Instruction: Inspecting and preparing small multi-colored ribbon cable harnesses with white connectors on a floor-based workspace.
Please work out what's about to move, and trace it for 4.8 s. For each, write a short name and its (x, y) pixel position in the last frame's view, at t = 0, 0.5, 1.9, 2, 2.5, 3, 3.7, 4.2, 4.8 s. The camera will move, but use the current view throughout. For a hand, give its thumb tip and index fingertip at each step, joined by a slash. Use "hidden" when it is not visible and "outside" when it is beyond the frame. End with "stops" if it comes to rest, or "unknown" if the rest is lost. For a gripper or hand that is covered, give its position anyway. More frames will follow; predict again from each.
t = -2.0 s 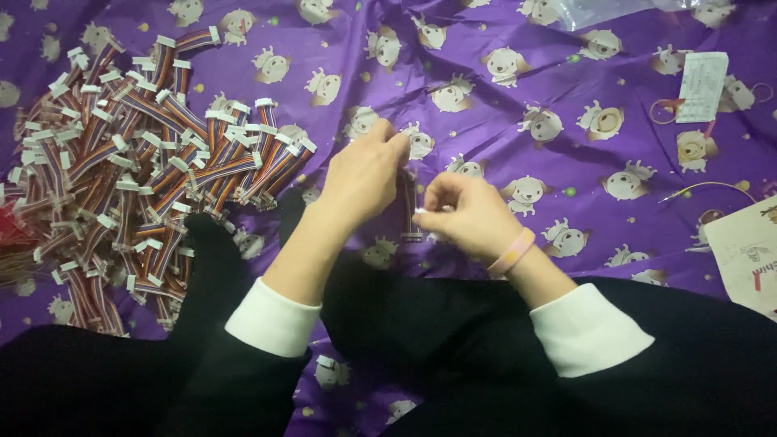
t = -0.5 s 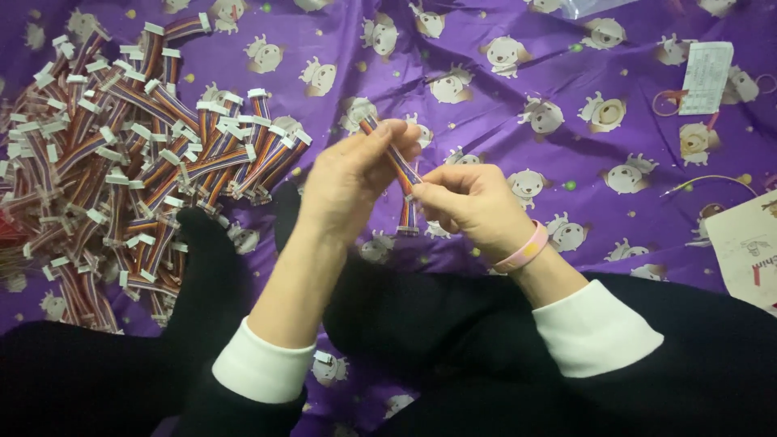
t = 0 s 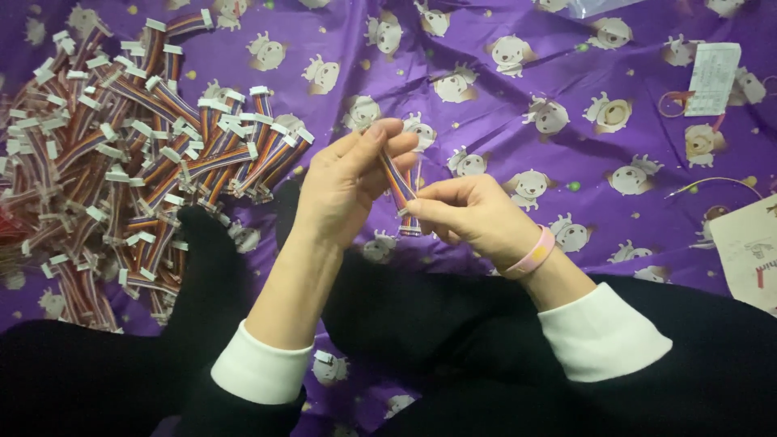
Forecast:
multi-colored ribbon cable harness: (396, 177) (422, 232) (435, 194) (435, 196) (431, 200) (430, 204) (431, 199) (428, 201) (426, 208)
small white plastic connector: hidden hidden (446, 185) (445, 186) (434, 191) (438, 201) (437, 193) (430, 195) (434, 203)
left hand: (374, 129)/(392, 125) (443, 195)/(452, 202) (432, 197)/(447, 195) (431, 199)/(446, 200) (426, 204)/(437, 206) (422, 202)/(436, 207) (426, 203)/(439, 202) (422, 205)/(436, 205) (422, 214)/(434, 216)
right hand: (411, 206)/(407, 209) (443, 166)/(440, 181) (441, 192)/(436, 165) (445, 191)/(439, 165) (437, 194)/(431, 179) (442, 180)/(434, 185) (437, 195)/(425, 176) (437, 200)/(427, 173) (438, 185)/(430, 208)

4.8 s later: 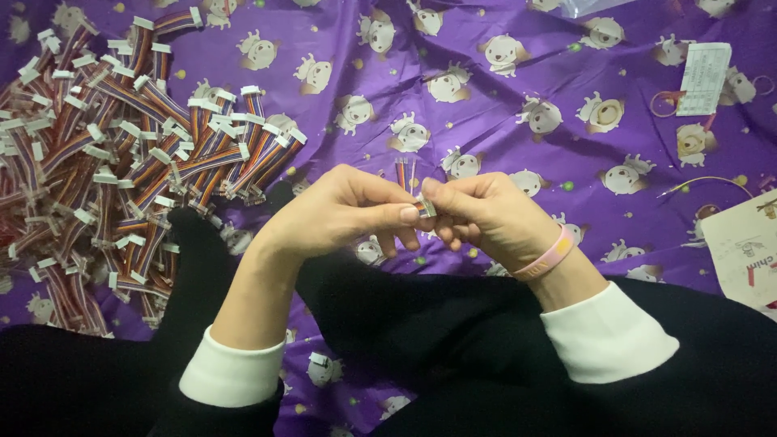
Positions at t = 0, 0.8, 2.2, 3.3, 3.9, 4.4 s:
left hand: (415, 217)/(427, 219) (413, 222)/(425, 224) (409, 227)/(413, 232) (409, 223)/(409, 230) (417, 232)/(414, 244) (402, 223)/(402, 235)
right hand: (431, 186)/(423, 210) (430, 193)/(416, 197) (436, 212)/(429, 193) (433, 213)/(427, 193) (426, 214)/(426, 194) (420, 218)/(418, 198)

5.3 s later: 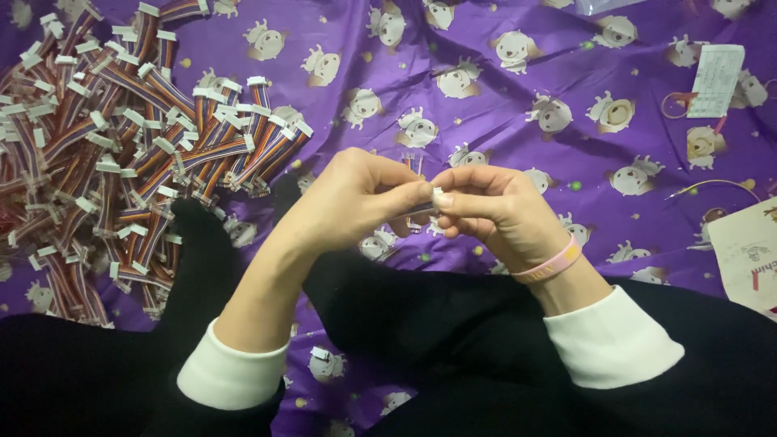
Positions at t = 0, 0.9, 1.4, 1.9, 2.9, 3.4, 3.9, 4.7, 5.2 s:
multi-colored ribbon cable harness: (416, 209) (424, 205) (426, 207) (425, 202) (434, 197) (341, 147) (243, 94) stops
multi-colored ribbon cable harness: (414, 176) (414, 176) (414, 176) (414, 176) (414, 176) (414, 176) (421, 180) (414, 168) (416, 161)
small white plastic connector: (439, 198) (435, 202) (435, 206) (436, 197) (446, 193) (351, 133) (236, 60) stops
left hand: (424, 195)/(433, 205) (417, 208)/(418, 221) (422, 213)/(423, 226) (411, 202)/(412, 200) (425, 196)/(429, 202) (260, 123)/(240, 85) (416, 203)/(397, 193) (430, 177)/(420, 193) (450, 183)/(450, 190)
right hand: (438, 200)/(436, 182) (435, 207)/(434, 187) (433, 210)/(431, 192) (437, 199)/(435, 182) (446, 193)/(445, 179) (430, 196)/(417, 190) (425, 191)/(418, 188) (437, 198)/(430, 197) (441, 201)/(434, 196)

